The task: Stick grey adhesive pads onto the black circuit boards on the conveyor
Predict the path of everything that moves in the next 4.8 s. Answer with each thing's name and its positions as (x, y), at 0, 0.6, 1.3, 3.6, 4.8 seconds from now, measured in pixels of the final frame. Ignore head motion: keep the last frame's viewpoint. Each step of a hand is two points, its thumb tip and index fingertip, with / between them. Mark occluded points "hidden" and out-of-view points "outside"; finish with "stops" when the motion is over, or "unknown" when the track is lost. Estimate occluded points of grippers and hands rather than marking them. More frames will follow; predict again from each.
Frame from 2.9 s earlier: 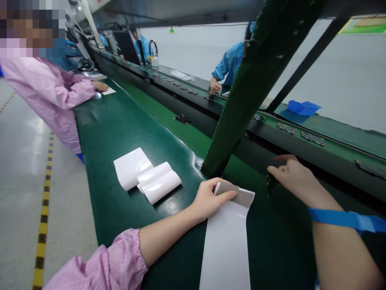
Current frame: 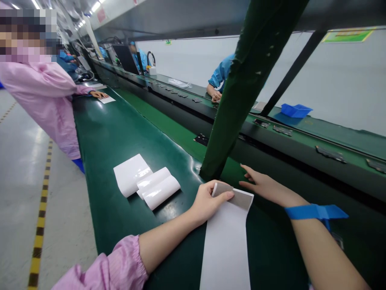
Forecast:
white backing sheet with grey adhesive pads: (227, 242) (230, 209) (228, 234) (227, 216) (247, 267)
left hand: (235, 192)/(231, 190) (236, 195)/(231, 190) (235, 191)/(232, 191) (237, 206)/(234, 198) (269, 241)/(256, 230)
right hand: (237, 180)/(237, 164) (239, 173)/(238, 169) (238, 150)/(237, 153) unknown

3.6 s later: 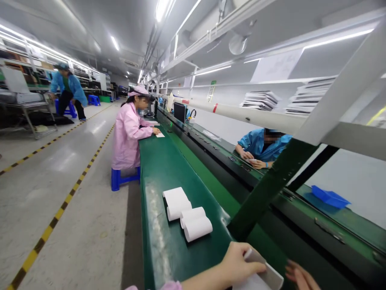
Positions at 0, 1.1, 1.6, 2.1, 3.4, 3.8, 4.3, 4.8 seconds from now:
white backing sheet with grey adhesive pads: (256, 280) outside outside outside outside outside outside outside
left hand: (267, 272)/(263, 264) outside outside outside outside outside outside outside

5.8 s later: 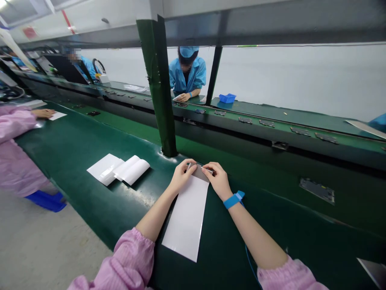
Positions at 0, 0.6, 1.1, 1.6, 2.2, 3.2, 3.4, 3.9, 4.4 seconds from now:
right hand: (203, 168)/(202, 169) (203, 167)/(202, 169) (203, 169)/(202, 170) (203, 169)/(202, 170) (200, 171)/(200, 170) (199, 172)/(200, 172) (198, 172)/(200, 171) (197, 174)/(198, 173) (196, 175)/(197, 174)

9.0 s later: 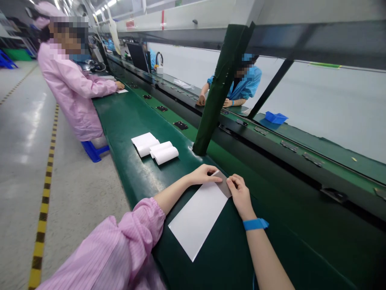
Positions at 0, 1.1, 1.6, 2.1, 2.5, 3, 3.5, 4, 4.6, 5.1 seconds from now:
white backing sheet with grey adhesive pads: (200, 215) (203, 209) (204, 200) (205, 200) (204, 207) (208, 210) (208, 212) (209, 200) stops
left hand: (223, 182)/(221, 178) (197, 150)/(193, 156) (218, 168)/(217, 169) (219, 168)/(217, 169) (222, 174)/(220, 174) (222, 177)/(220, 175) (223, 174)/(219, 175) (221, 169)/(218, 167) stops
right hand: (227, 178)/(226, 181) (227, 178)/(234, 169) (254, 180)/(251, 171) (287, 186)/(289, 179) (224, 181)/(242, 166) (229, 179)/(245, 166) (232, 178)/(242, 167) (219, 147)/(221, 151) (220, 152)/(222, 158) (225, 156)/(227, 162)

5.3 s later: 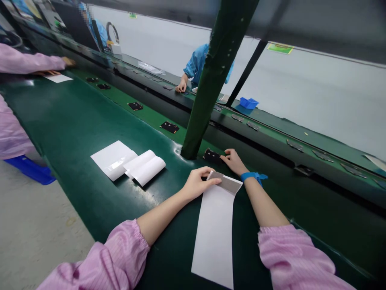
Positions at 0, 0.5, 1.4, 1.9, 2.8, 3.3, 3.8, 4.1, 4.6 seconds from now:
black circuit board: (213, 157) (230, 162) (274, 175) (258, 176) (276, 186) (290, 193) stops
left hand: (223, 181)/(218, 177) (223, 180)/(216, 176) (222, 181)/(216, 177) (223, 180)/(216, 177) (222, 180)/(216, 177) (223, 180)/(216, 176) (222, 178)/(217, 176) (218, 173)/(216, 172) (216, 172)/(215, 172)
right hand: (220, 156)/(222, 155) (225, 166)/(230, 162) (267, 163)/(271, 167) (254, 164)/(250, 165) (256, 181)/(248, 177) (232, 170)/(230, 174) (223, 170)/(226, 177) (218, 166)/(219, 171) (226, 155)/(226, 159)

